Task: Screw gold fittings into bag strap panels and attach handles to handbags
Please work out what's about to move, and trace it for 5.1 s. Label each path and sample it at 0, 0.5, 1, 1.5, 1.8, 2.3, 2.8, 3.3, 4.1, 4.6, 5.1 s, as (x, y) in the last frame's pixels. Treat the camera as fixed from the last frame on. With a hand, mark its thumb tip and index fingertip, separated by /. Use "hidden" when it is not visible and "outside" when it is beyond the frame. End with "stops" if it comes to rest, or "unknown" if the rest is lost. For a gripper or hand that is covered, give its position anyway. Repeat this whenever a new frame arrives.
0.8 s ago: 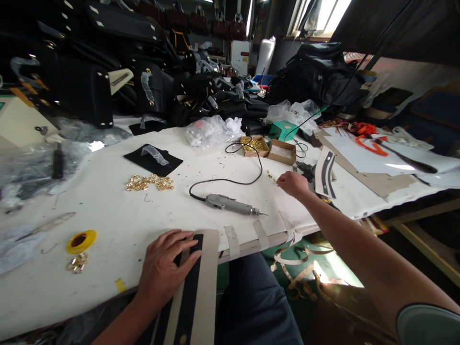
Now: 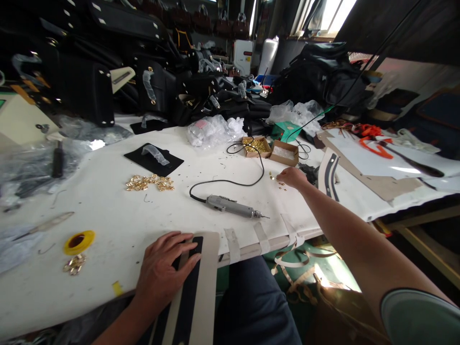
black and beige striped bag panel with handle: (188, 291) (190, 287) (194, 275) (197, 260) (196, 260) (197, 257) (195, 266) (190, 292) (187, 298) (188, 298) (187, 303)
small open cardboard box with white contents: (285, 153) (285, 153) (285, 153) (285, 153) (286, 156) (293, 165) stops
right hand: (278, 178)/(281, 180) (291, 175)/(290, 177) (313, 183)/(311, 181) (305, 171)/(303, 166) (285, 164)/(287, 160) (292, 164)/(294, 162) (289, 162)/(292, 161) (296, 192)/(294, 195) (287, 186)/(290, 190) (286, 187)/(289, 189) (305, 206)/(305, 206)

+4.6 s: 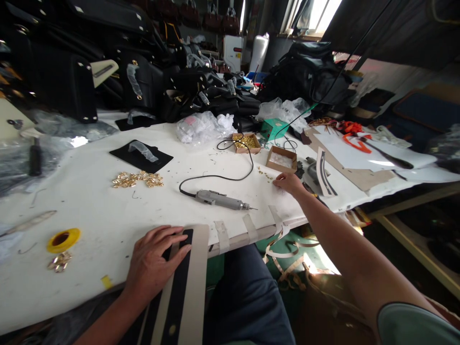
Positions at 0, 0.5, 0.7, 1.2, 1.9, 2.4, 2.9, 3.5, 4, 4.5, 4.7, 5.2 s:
black and beige striped bag panel with handle: (178, 287) (177, 291) (177, 292) (177, 291) (177, 293) (177, 284) (179, 277) (179, 280) (174, 296) (180, 293) stops
right hand: (274, 182)/(277, 183) (291, 198)/(291, 198) (293, 204)/(292, 204) (291, 203)/(292, 203) (293, 204)/(294, 206) (283, 187)/(280, 187) (282, 187)/(280, 189) (281, 187)/(281, 188) (281, 186)/(282, 190) (259, 212)/(260, 213) (254, 224)/(255, 224) (250, 237)/(254, 237)

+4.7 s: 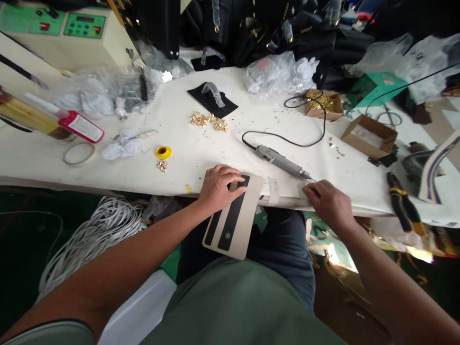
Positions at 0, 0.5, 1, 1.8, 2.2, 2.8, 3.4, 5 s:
right hand: (307, 190)/(306, 191) (301, 200)/(304, 201) (298, 194)/(300, 198) (243, 184)/(246, 187) (241, 184)/(247, 187) (242, 183)/(247, 186) (271, 164)/(278, 153) unknown

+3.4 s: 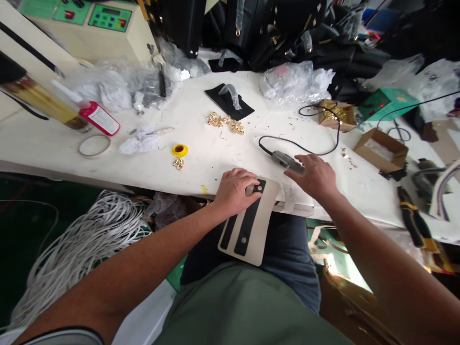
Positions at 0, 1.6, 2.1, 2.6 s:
grey electric screwdriver: (293, 166) hidden hidden (300, 157)

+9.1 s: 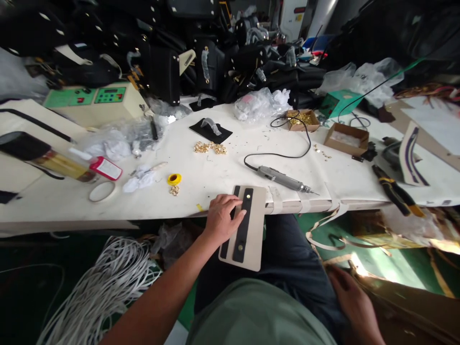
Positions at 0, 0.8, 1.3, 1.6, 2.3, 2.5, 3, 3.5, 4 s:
black and beige striped bag panel with handle: (243, 228) (237, 211) (250, 218) (250, 218) (250, 224) (251, 227) (249, 223) (257, 211) (242, 207)
left hand: (242, 211)/(243, 205) (237, 208)/(242, 209) (244, 206)/(250, 208) (243, 205)/(249, 209) (243, 205)/(245, 217) (242, 206)/(246, 218) (239, 202)/(244, 211) (247, 203)/(254, 204) (243, 208)/(244, 220)

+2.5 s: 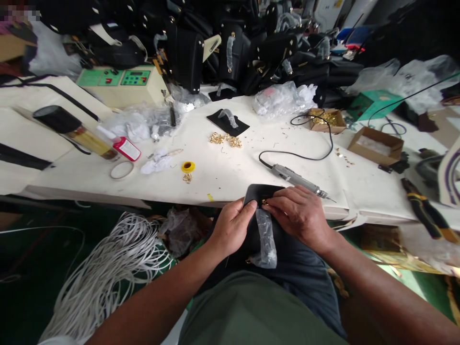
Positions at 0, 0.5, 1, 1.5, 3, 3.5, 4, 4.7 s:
black and beige striped bag panel with handle: (263, 223) (262, 220) (271, 209) (255, 202) (260, 204) (270, 216) (253, 225) (254, 227)
left hand: (256, 202)/(258, 213) (253, 197)/(257, 206) (263, 199)/(268, 201) (257, 203)/(256, 216) (261, 202)/(257, 213) unknown
right hand: (267, 208)/(267, 206) (268, 211)/(268, 201) (287, 197)/(295, 214) (265, 235)/(267, 227) (277, 241)/(269, 232) (294, 245)/(285, 236) (265, 187)/(262, 192) (270, 187)/(269, 185)

